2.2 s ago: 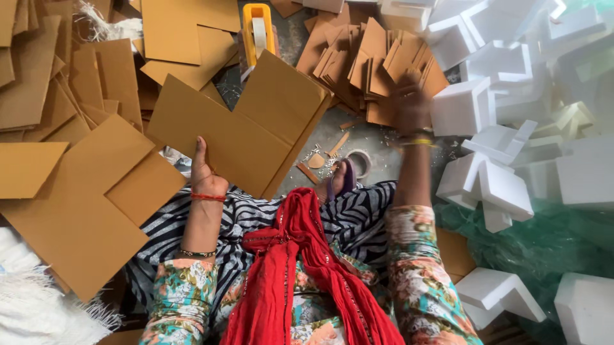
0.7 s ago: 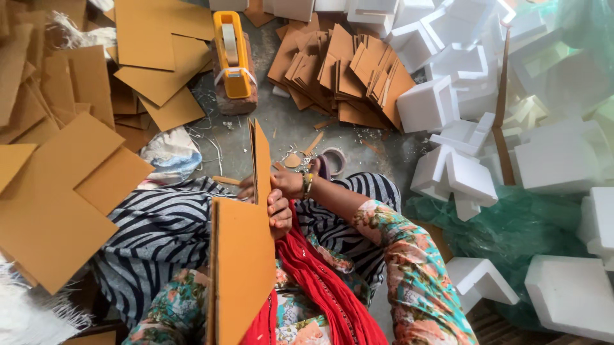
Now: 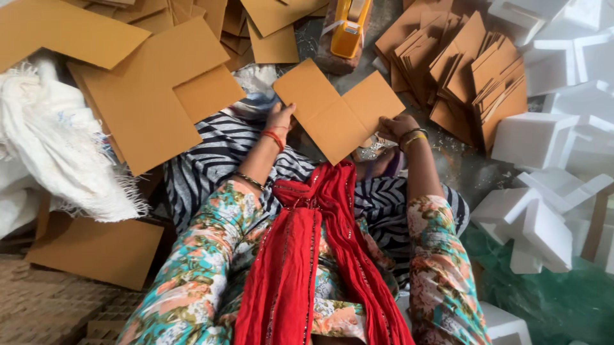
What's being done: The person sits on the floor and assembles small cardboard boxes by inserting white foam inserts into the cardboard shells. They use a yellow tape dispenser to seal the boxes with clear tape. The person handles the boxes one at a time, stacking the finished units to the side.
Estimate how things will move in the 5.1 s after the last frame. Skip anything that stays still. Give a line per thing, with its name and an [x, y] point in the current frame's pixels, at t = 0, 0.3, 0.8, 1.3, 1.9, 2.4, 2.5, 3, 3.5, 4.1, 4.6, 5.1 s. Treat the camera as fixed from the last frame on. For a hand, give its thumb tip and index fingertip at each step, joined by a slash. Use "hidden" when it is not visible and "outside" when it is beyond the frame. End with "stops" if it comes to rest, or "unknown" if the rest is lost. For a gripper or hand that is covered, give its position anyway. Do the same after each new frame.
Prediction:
bunch of L-shaped cardboard sheets: [338, 120] [335, 119] [329, 100] stops
bunch of L-shaped cardboard sheets: [278, 14] [278, 14] [278, 14] outside outside [386, 47] [372, 70] [340, 149] [360, 197] [334, 192] [354, 175] [381, 130]
left hand: [293, 102]/[294, 100] [292, 101]/[291, 106] [275, 36]/[258, 25] outside outside [317, 84]/[316, 71] [314, 104]/[313, 92] [313, 115]/[312, 108] [321, 118]/[328, 127] [313, 105]/[325, 120] [315, 122]/[312, 122] [313, 122]/[317, 125]
right hand: [383, 117]/[383, 123] [376, 111]/[381, 113] [399, 101]/[395, 86] [377, 130]/[373, 112] [374, 129]/[372, 114] [457, 96]/[449, 84] [450, 98]/[451, 90] [566, 120]/[562, 111] [338, 137]/[330, 117] [314, 144]/[312, 123] [402, 158]/[415, 135] [450, 116]/[433, 112]

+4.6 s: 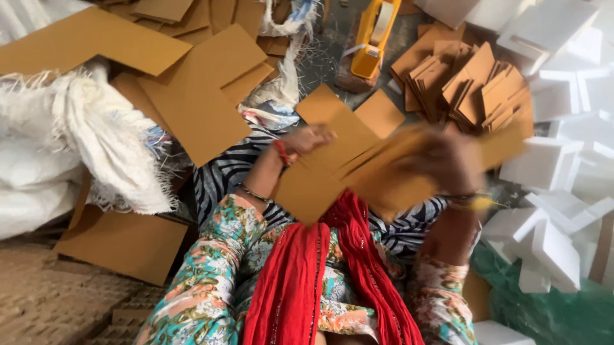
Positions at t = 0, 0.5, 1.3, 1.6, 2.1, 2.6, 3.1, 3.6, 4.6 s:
bunch of L-shaped cardboard sheets: [374, 168] [394, 129] [367, 125] [391, 114] [349, 112] [351, 126] [367, 117] [341, 119] [357, 163]
left hand: [328, 137]/[325, 138] [325, 138]/[329, 141] [301, 122]/[329, 120] [313, 146]/[329, 120] [324, 127]/[326, 115] [312, 142]/[316, 118] [323, 119]/[335, 122] [320, 140]/[332, 143] [282, 84]/[267, 51]
right hand: [411, 170]/[422, 150] [454, 135]/[438, 131] [409, 112]/[412, 111] [427, 110]/[446, 95] [404, 108]/[414, 91] [380, 160]/[390, 128] [460, 112]/[440, 103] [384, 111]/[376, 110] [395, 100]/[394, 100]

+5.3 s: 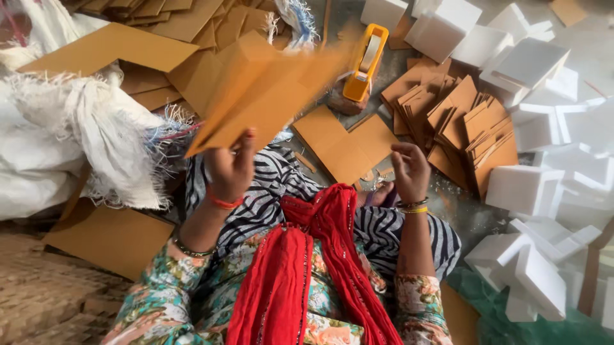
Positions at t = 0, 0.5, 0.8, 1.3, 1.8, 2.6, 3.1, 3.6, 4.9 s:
bunch of L-shaped cardboard sheets: [259, 91] [308, 146] [300, 140] [296, 131] [286, 129] [382, 117] [370, 127] [356, 138] [339, 153]
creased L-shaped cardboard sheet: [201, 77] [201, 77] [201, 77] [201, 77] [201, 77] [201, 77] [201, 77] [201, 77] [254, 45]
left hand: [250, 133]/[246, 130] [260, 128]/[269, 122] [256, 123]/[267, 119] [252, 126]/[276, 121] [295, 131]/[294, 128] [320, 114]/[312, 96] [313, 120]/[310, 107] [313, 123]/[310, 121] [244, 92]/[257, 61]
right hand: [390, 152]/[394, 143] [374, 167]/[383, 163] [432, 157]/[443, 150] [317, 186]/[297, 163] [316, 197]/[311, 176] [378, 140]/[379, 135] [370, 155]/[374, 153] [380, 160]/[378, 164] [368, 126]/[373, 119]

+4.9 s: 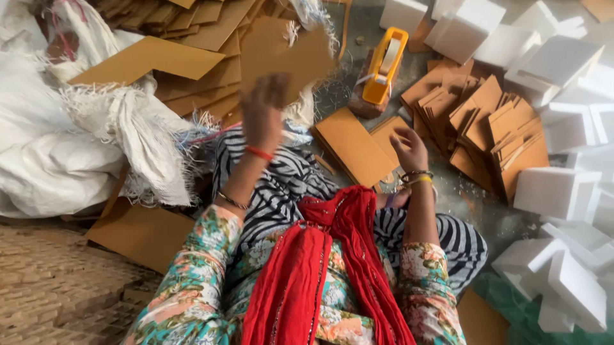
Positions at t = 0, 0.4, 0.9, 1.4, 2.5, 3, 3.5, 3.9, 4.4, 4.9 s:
creased L-shaped cardboard sheet: [283, 62] [361, 128] [375, 154] [370, 161] hidden hidden hidden hidden hidden hidden
long L-shaped cardboard sheet: [149, 56] [149, 56] [149, 56] [168, 79] [376, 150] [370, 157] stops
bunch of mixed cardboard sheets: [201, 81] [201, 81] [201, 81] [201, 81] [201, 81] [201, 81] [201, 81] [201, 81] [210, 75] [307, 88]
left hand: [272, 106]/[284, 76] [351, 159]/[347, 128] [314, 134]/[306, 119] [200, 77]/[200, 72] [326, 140]/[323, 135] [296, 112]/[291, 95] [250, 108]/[223, 81] [235, 98]/[226, 75] [222, 92]/[220, 71] [262, 105]/[264, 105]
right hand: [392, 137]/[397, 130] [388, 149]/[393, 140] [401, 156]/[402, 158] [415, 145]/[426, 144] [397, 159]/[405, 159] [397, 151]/[411, 143] [388, 150]/[400, 143] [388, 149]/[393, 143] [389, 155]/[389, 151] [403, 148]/[408, 134]

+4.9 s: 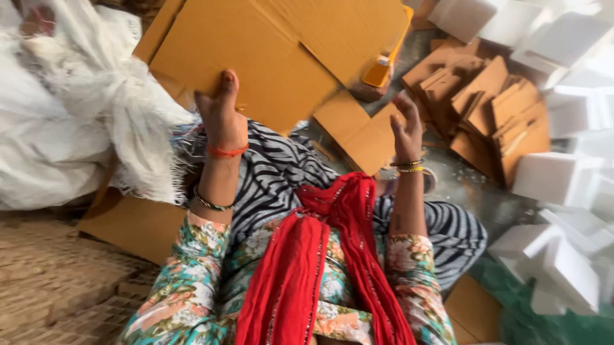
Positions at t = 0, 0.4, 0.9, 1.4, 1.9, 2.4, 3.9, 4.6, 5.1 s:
bunch of mixed cardboard sheets: [269, 53] [355, 102] [365, 125] [321, 100] [324, 96] [351, 109] [399, 143] [383, 129] [365, 129]
left hand: [231, 75]/[234, 74] [291, 117]/[295, 108] [299, 123]/[306, 114] [279, 106]/[295, 103] [269, 103]/[299, 106] [282, 105]/[302, 103] [362, 195]/[371, 163] [340, 155]/[338, 141] [328, 141]/[329, 140]
right hand: [392, 116]/[398, 99] [445, 113]/[427, 102] [530, 133]/[529, 123] [431, 144]/[441, 136] [300, 195]/[290, 185] [413, 119]/[440, 107] [420, 137]/[394, 129] [416, 140]/[398, 131] [480, 148]/[477, 140]

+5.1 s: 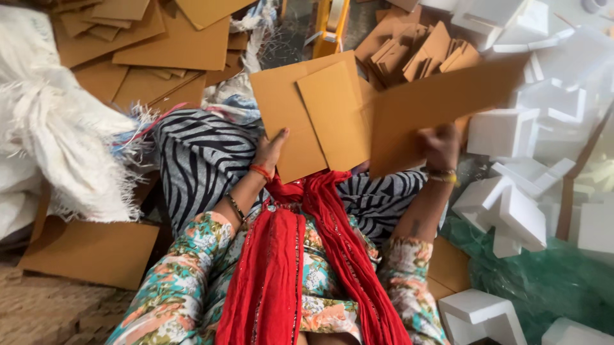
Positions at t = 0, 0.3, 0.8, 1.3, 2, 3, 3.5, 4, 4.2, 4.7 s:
bunch of mixed cardboard sheets: [321, 115] [324, 104] [288, 111] [233, 73] [316, 106] [371, 106] [367, 73] [316, 85] [323, 90] [333, 93]
left hand: [286, 130]/[287, 129] [273, 124]/[276, 123] [243, 108]/[245, 112] [218, 103]/[211, 94] [264, 130]/[268, 128] [268, 122]/[274, 118] [263, 117]/[264, 88] [290, 100]/[290, 55] [293, 102]/[285, 81] [305, 101]/[300, 88]
right hand: [430, 125]/[427, 118] [352, 128]/[360, 105] [327, 143]/[334, 110] [398, 102]/[401, 104] [307, 127]/[321, 119] [400, 107]/[384, 98] [340, 91]/[352, 76] [328, 102]/[335, 73] [368, 109]/[388, 65] [371, 127]/[389, 95]

